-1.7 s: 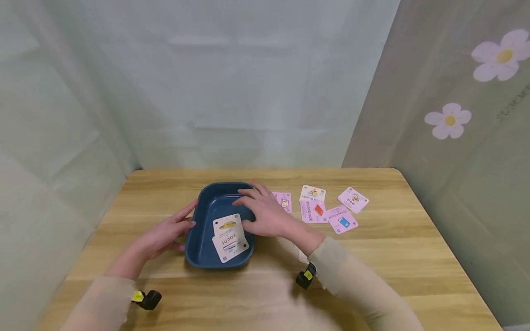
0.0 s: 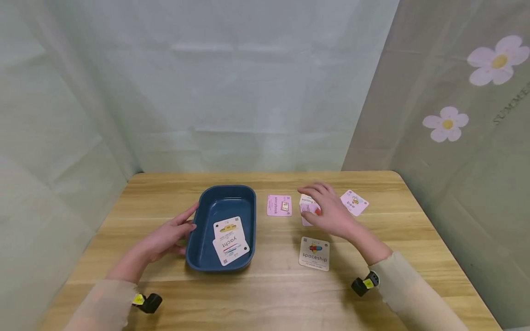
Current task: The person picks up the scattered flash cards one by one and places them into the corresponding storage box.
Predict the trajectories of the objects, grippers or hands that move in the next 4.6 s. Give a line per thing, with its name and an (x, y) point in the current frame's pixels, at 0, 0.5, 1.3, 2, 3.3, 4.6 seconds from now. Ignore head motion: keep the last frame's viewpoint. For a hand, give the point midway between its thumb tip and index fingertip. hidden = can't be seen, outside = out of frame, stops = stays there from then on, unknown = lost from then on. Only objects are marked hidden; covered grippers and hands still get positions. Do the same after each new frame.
right hand: (292, 202) (303, 208) (311, 220) (313, 238) (315, 254) (316, 254)

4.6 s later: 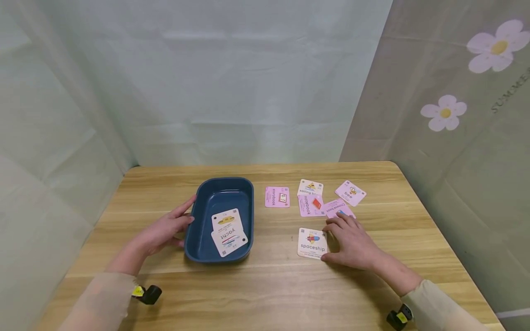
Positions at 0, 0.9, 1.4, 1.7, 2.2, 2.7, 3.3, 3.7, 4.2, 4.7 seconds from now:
white spaceship flash card: (313, 244) (312, 238) (311, 239) (311, 236) (314, 227) (316, 207) (316, 196) (313, 192) (307, 190) (299, 186)
right hand: (314, 245) (316, 240) (314, 235) (313, 240) (319, 228) (322, 210) (321, 198) (317, 194) (312, 192) (305, 189)

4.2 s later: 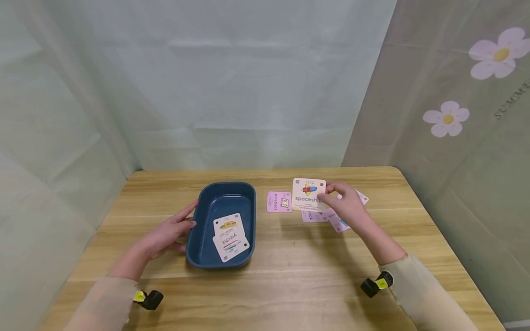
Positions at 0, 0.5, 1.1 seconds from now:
white spaceship flash card: (309, 195) (301, 191) (294, 190)
right hand: (314, 197) (307, 194) (300, 191)

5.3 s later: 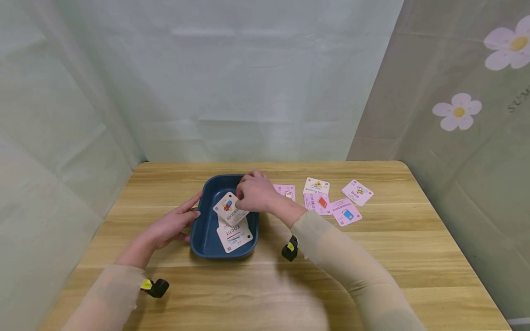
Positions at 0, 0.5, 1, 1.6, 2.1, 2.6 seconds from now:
right hand: (229, 204) (229, 196) (229, 184) (238, 175) (253, 169) (269, 164)

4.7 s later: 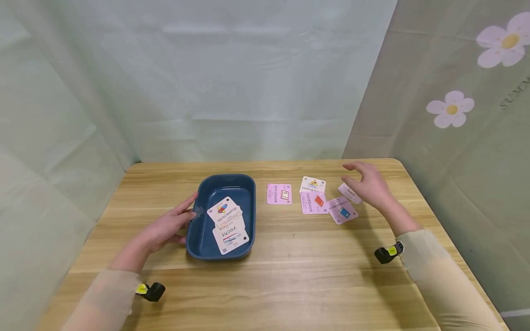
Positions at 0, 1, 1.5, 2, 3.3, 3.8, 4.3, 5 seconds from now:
right hand: (335, 172) (350, 177) (351, 184) (353, 189) (353, 195) stops

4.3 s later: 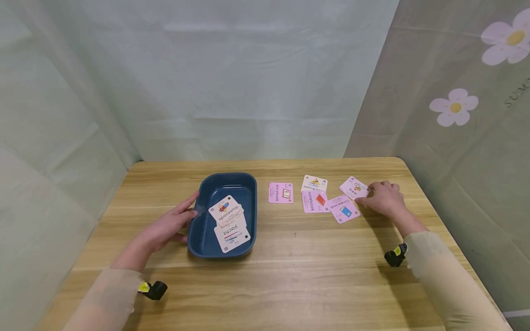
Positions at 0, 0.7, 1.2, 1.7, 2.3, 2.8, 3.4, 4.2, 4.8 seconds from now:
pink bee flash card: (354, 188) (355, 188) (356, 186) (356, 184) (357, 182) (353, 181) (345, 180) (335, 179) (327, 178)
right hand: (356, 195) (356, 195) (358, 191) (360, 185) (360, 183) (356, 180) (347, 180) (339, 179) (330, 178)

